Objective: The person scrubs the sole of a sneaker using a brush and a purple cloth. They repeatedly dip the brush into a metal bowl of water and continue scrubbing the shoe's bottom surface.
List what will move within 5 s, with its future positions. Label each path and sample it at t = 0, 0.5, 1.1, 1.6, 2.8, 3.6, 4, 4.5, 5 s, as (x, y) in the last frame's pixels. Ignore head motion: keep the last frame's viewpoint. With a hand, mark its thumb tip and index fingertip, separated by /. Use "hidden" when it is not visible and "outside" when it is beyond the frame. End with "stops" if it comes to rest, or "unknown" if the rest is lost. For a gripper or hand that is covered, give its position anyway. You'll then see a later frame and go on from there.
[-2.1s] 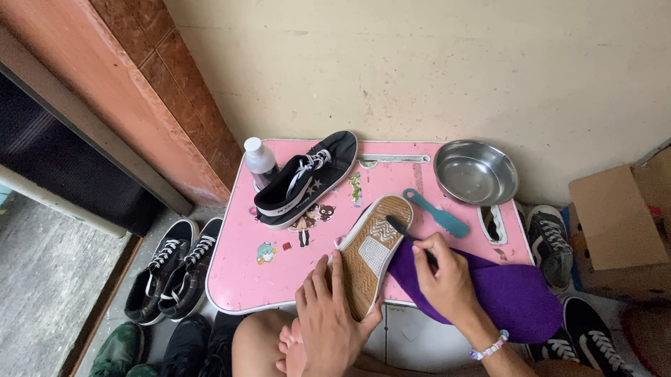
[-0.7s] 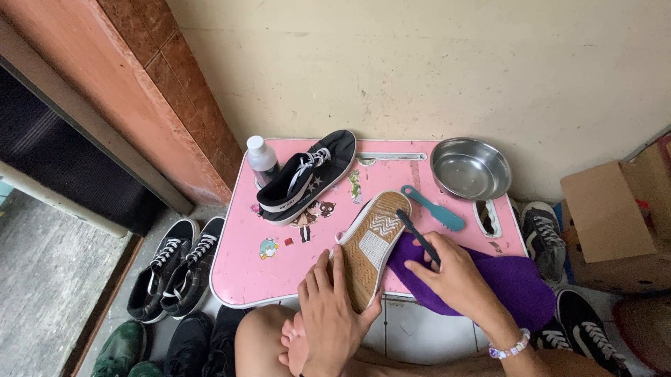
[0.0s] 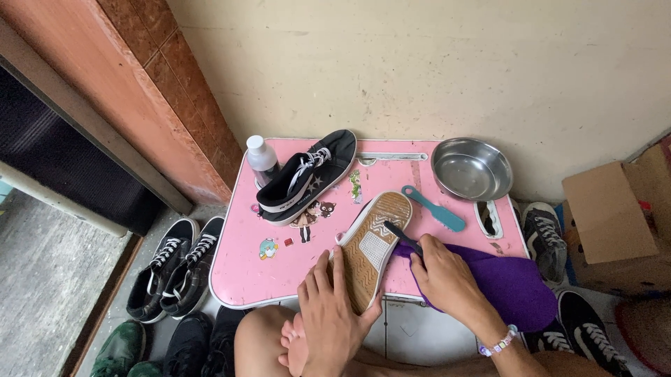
black toothbrush: (405, 238) (408, 230) (396, 227) (394, 227) (410, 219) (403, 217) (389, 233) (389, 231) (404, 216)
right hand: (413, 257)/(423, 257) (418, 246)/(421, 238) (409, 241)/(406, 239) (407, 240)/(402, 239) (419, 232)/(418, 230) (414, 233)/(412, 229) (403, 247)/(401, 244) (401, 244)/(399, 244) (413, 231)/(410, 230)

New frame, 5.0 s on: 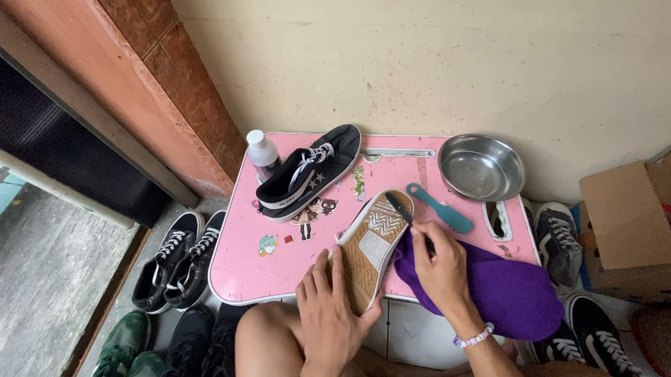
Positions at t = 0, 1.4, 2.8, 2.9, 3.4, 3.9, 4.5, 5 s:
black toothbrush: (407, 217) (387, 236) (397, 228) (391, 237) (406, 223) (399, 228) (406, 223) (395, 238)
right hand: (416, 233)/(413, 231) (399, 249)/(397, 245) (408, 241)/(408, 243) (403, 249)/(401, 246) (416, 236)/(416, 234) (408, 243)/(407, 244) (415, 236)/(416, 234) (404, 247)/(406, 254)

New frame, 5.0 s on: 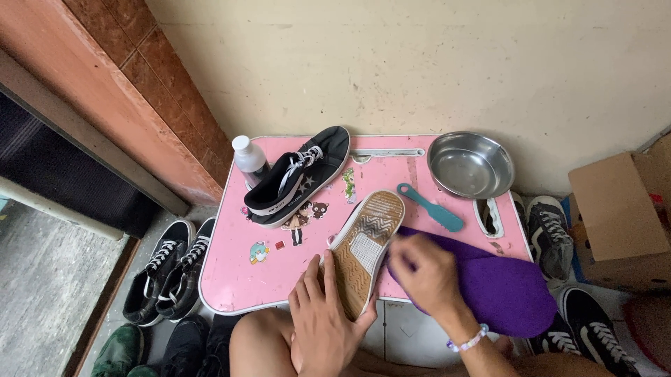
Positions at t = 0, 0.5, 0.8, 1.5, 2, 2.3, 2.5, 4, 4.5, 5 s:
black toothbrush: (385, 239) (368, 252) (392, 226) (388, 232) (384, 234) (378, 243) (390, 229) (372, 245) stops
right hand: (395, 248)/(396, 255) (381, 258)/(383, 263) (401, 237)/(401, 239) (396, 244)/(397, 247) (389, 246)/(397, 260) (393, 248)/(390, 247) (399, 243)/(397, 245) (392, 247)/(391, 253) (390, 248)/(392, 259) (385, 251)/(384, 251)

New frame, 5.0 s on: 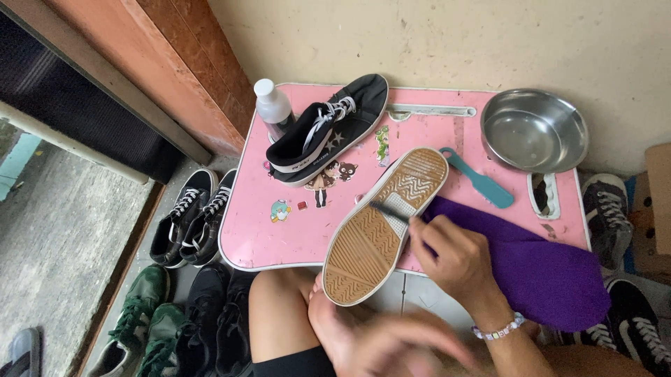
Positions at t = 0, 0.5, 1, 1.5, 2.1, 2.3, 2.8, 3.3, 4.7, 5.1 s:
black toothbrush: (402, 217) (414, 203) (413, 205) (391, 225) (388, 232) (394, 225) (416, 205) (406, 222) (410, 217) (417, 216)
left hand: (401, 329)/(419, 313) (385, 298)/(328, 230) (383, 296)/(331, 231) (382, 296)/(328, 231) (373, 296)/(327, 232) (377, 294)/(328, 232) (382, 295)/(331, 231) stops
right hand: (419, 224)/(417, 224) (425, 217)/(424, 217) (421, 224)/(423, 225) (411, 230)/(413, 234) (405, 235)/(410, 237) (408, 235)/(406, 233) (428, 217)/(427, 213) (416, 237)/(414, 232) (417, 238)/(420, 234) (426, 235)/(426, 229)

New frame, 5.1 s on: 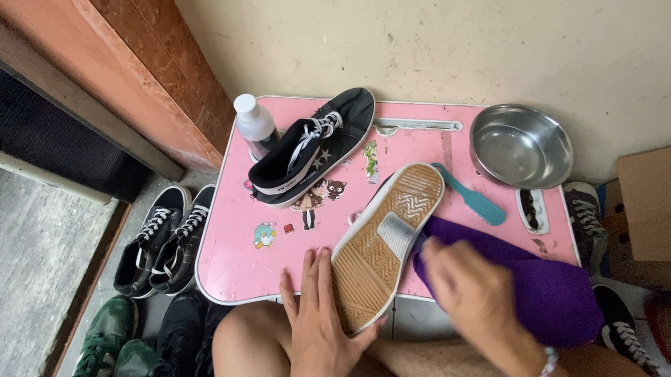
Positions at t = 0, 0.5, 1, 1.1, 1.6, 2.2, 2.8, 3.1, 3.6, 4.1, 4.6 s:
black toothbrush: (415, 237) (444, 208) (439, 206) (421, 221) (434, 203) (418, 233) (433, 218) (422, 227) (409, 240) (414, 235) (419, 229)
right hand: (426, 257)/(426, 251) (449, 234)/(457, 252) (444, 227)/(446, 231) (431, 237)/(431, 232) (439, 222)/(438, 226) (440, 240)/(441, 249) (443, 237)/(443, 241) (434, 245)/(434, 238) (431, 247)/(434, 248) (435, 242)/(440, 253) (439, 240)/(437, 240)

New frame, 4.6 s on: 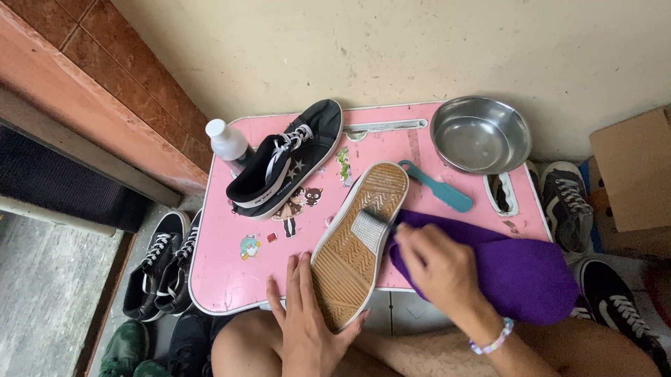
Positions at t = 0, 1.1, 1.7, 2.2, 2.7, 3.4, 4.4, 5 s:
black toothbrush: (389, 225) (395, 220) (410, 208) (406, 212) (396, 222) (393, 223) (401, 215) (392, 223)

